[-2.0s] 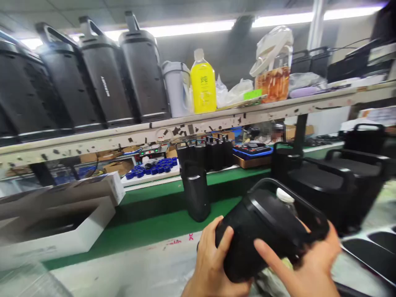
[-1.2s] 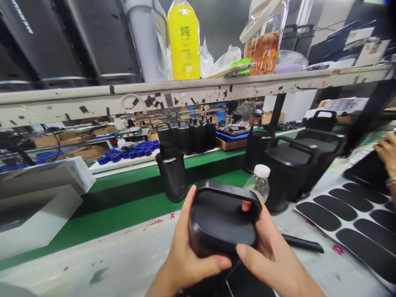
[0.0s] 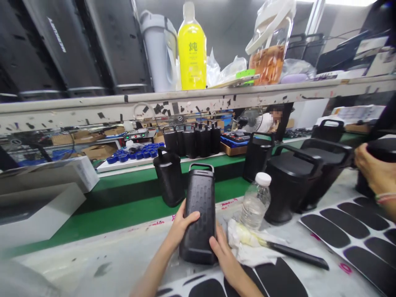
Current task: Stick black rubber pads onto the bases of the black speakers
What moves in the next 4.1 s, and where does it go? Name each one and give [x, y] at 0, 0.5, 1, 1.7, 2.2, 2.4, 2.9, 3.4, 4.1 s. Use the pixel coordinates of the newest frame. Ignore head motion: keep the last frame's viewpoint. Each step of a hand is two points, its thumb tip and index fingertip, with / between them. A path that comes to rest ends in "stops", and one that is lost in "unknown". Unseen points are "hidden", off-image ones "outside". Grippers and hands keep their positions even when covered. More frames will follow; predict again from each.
black speaker with handle: [200, 214] [212, 185] [207, 171] [199, 193] [199, 193] [199, 193] [199, 193] hidden hidden
black speaker with handle: [169, 177] [169, 177] [169, 177] [170, 189] outside hidden outside [216, 230] [208, 212]
left hand: [199, 211]/[194, 198] [202, 180]/[203, 184] [199, 181]/[195, 173] [170, 189]/[166, 186] [179, 248]/[217, 255] outside/[186, 275] outside/[184, 197] [214, 227]/[191, 192] [191, 212]/[178, 186]
right hand: [210, 234]/[211, 215] [198, 240]/[218, 215] unknown

